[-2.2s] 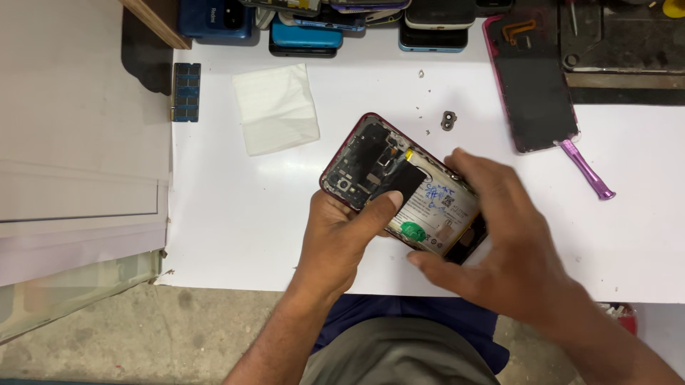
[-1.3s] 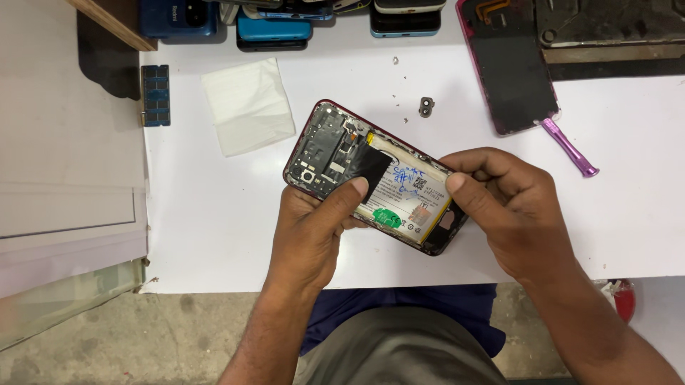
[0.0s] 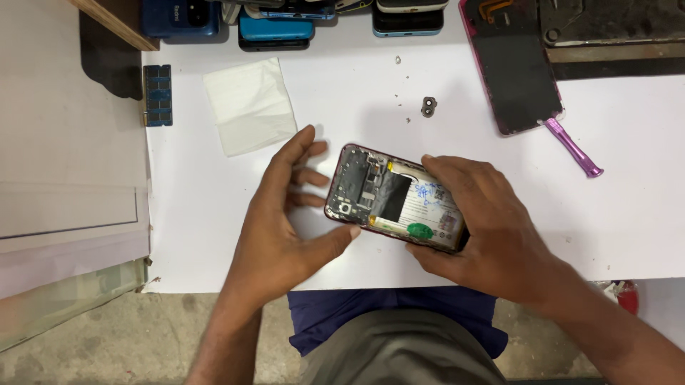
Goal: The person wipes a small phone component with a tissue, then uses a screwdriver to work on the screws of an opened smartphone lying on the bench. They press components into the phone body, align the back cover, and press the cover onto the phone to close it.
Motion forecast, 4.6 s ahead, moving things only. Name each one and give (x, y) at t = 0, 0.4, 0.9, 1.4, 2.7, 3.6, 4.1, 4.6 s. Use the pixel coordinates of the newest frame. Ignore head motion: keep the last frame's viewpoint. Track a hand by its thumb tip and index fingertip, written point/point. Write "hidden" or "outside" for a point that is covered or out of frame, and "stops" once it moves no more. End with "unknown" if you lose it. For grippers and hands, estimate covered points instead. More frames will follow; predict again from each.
opened smartphone with exposed battery: (398, 199) (389, 207) (376, 231) (465, 206) stops
purple precision screwdriver: (563, 137) (563, 137) (563, 137) (563, 137) outside outside outside outside
left hand: (355, 233)/(310, 129) (346, 261)/(344, 133) (323, 331)/(310, 188) (212, 276)/(194, 252) (396, 356)/(431, 259) (346, 71)/(352, 52) (376, 45)/(390, 21) (374, 150)/(396, 106)
right hand: (414, 253)/(427, 159) (411, 265)/(407, 163) (389, 333)/(386, 227) (562, 238)/(589, 221) outside outside outside outside

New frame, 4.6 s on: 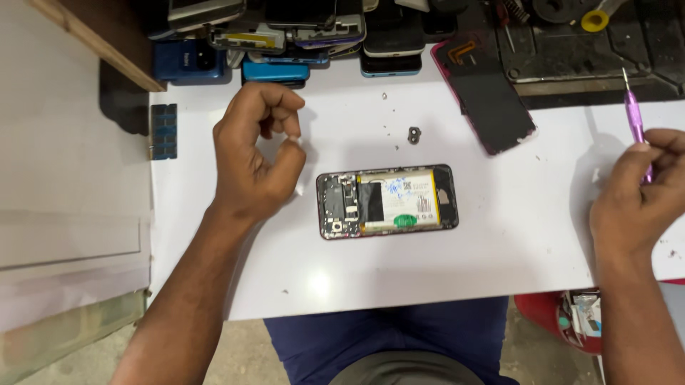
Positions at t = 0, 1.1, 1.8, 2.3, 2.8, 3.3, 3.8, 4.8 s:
purple precision screwdriver: (637, 126) (659, 149) (629, 160) (596, 160) (597, 156) (603, 143) (607, 119) (641, 110)
left hand: (285, 144)/(293, 112) (323, 143)/(325, 126) (337, 167)/(335, 130) (393, 238)/(382, 148) (390, 216)/(390, 143) (306, 138)/(331, 103) (303, 113)/(327, 86) (414, 203)/(419, 136)
right hand: (643, 153)/(642, 141) (663, 176)/(652, 165) (628, 182)/(639, 182) (599, 178)/(611, 186) (596, 175)/(610, 179) (625, 164)/(633, 164) (597, 145)/(599, 148) (648, 140)/(654, 142)

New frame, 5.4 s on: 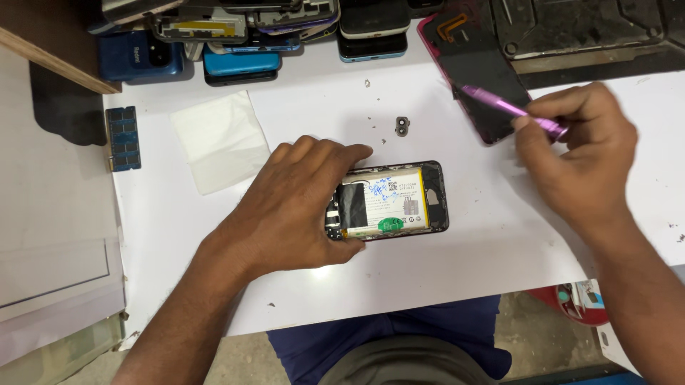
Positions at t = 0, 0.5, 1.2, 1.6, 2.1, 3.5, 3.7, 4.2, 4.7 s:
opened smartphone with exposed battery: (375, 202) (380, 181) (380, 181) (380, 181) (380, 181) (366, 167) (362, 166) (360, 157) (353, 156)
purple precision screwdriver: (507, 107) (531, 61) (407, 76) (429, 78) (421, 91) (484, 190) (460, 200) (444, 202) (549, 157)
left hand: (353, 252)/(362, 155) (324, 149)/(325, 128) (311, 116)/(308, 110) (355, 117)/(360, 102) (380, 110)/(395, 100) (382, 222)/(389, 123) (373, 222)/(385, 123) (370, 208)/(382, 117) (357, 204)/(373, 117)
right hand: (524, 115)/(541, 113) (559, 46)/(559, 54) (398, 92)/(401, 79) (401, 86)/(412, 82) (401, 91)/(406, 83) (458, 195)/(453, 185) (448, 202)/(441, 192) (442, 201)/(431, 186) (546, 136)/(527, 139)

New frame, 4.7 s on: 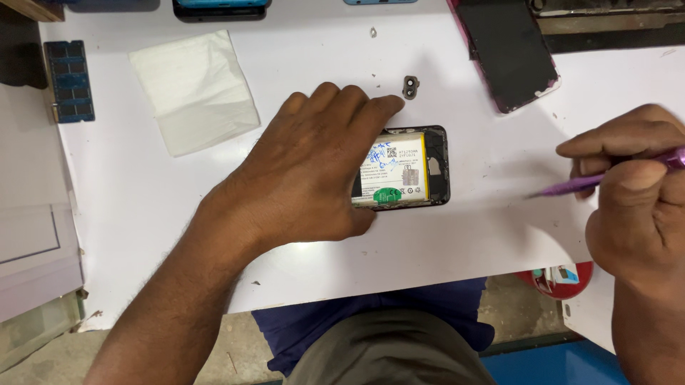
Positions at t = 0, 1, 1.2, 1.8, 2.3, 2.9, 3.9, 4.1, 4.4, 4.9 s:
opened smartphone with exposed battery: (367, 170) (365, 177) (367, 176) (368, 171) (369, 162) (372, 153) (377, 144) stops
purple precision screwdriver: (605, 179) (517, 212) (516, 213) (519, 212) (517, 205) (505, 189) (478, 175) (473, 173) hidden hidden
left hand: (358, 216)/(387, 109) (357, 224)/(383, 113) (359, 222)/(384, 112) (360, 219)/(385, 109) (362, 213)/(388, 101) (378, 202)/(400, 90) (406, 203)/(410, 80) (388, 203)/(391, 91) (379, 198)/(382, 101) (380, 198)/(387, 84)
right hand: (610, 155)/(574, 151) (506, 214)/(516, 197) (502, 217)/(514, 200) (503, 215)/(516, 198) (504, 212)/(514, 192) (475, 206)/(502, 174) (511, 196)/(501, 167) (507, 188)/(543, 165) (525, 186)/(487, 151) (530, 178)/(513, 141)

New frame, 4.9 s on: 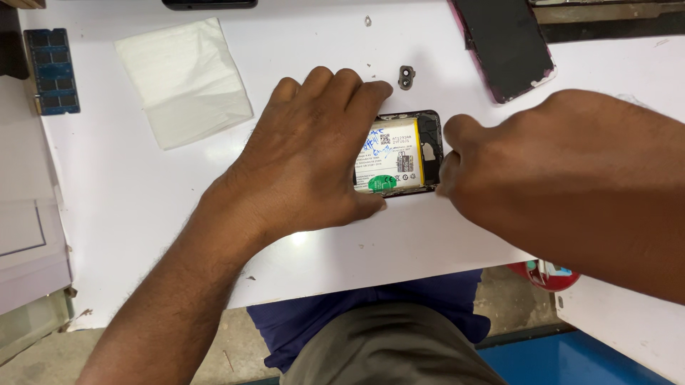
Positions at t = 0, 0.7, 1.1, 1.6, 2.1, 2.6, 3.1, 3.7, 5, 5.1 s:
left hand: (372, 210)/(378, 99) (372, 209)/(384, 88) (371, 209)/(386, 86) (368, 205)/(385, 85) (370, 207)/(386, 81) (370, 207)/(386, 81) (370, 205)/(386, 79) (370, 206)/(370, 118) (349, 214)/(357, 126) (350, 214)/(357, 126)
right hand: (518, 193)/(501, 156) (530, 188)/(492, 157) (536, 183)/(502, 154) (530, 187)/(484, 153) (529, 189)/(479, 153) (534, 193)/(503, 165) (538, 200)/(504, 164) (531, 196)/(482, 150) (582, 54)/(543, 80) (579, 53)/(543, 80)

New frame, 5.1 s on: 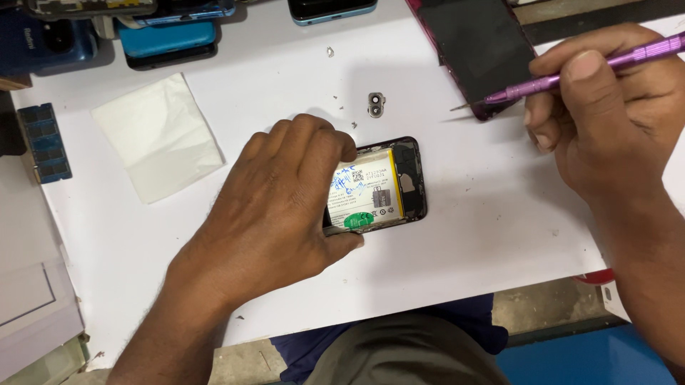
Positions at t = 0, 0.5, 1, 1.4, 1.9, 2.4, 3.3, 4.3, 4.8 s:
opened smartphone with exposed battery: (342, 189) (347, 182) (343, 179) (343, 179) (343, 179) (363, 171) (368, 159) (396, 159) (395, 158)
purple precision screwdriver: (560, 79) (570, 86) (558, 79) (567, 53) (573, 25) (543, 42) (529, 57) (468, 139) (454, 147)
left hand: (349, 241)/(344, 157) (353, 241)/(343, 150) (357, 203)/(328, 100) (250, 112)/(229, 76) (273, 125)/(267, 87) (332, 218)/(317, 129) (320, 204)/(315, 145) (330, 211)/(321, 152) (332, 212)/(322, 147)
right hand: (583, 58)/(547, 85) (573, 67)/(540, 103) (571, 46)/(542, 88) (607, 37)/(572, 56) (589, 20)/(565, 34) (569, 32)/(551, 45) (544, 50)/(535, 53) (460, 186)/(457, 185) (448, 187)/(445, 188)

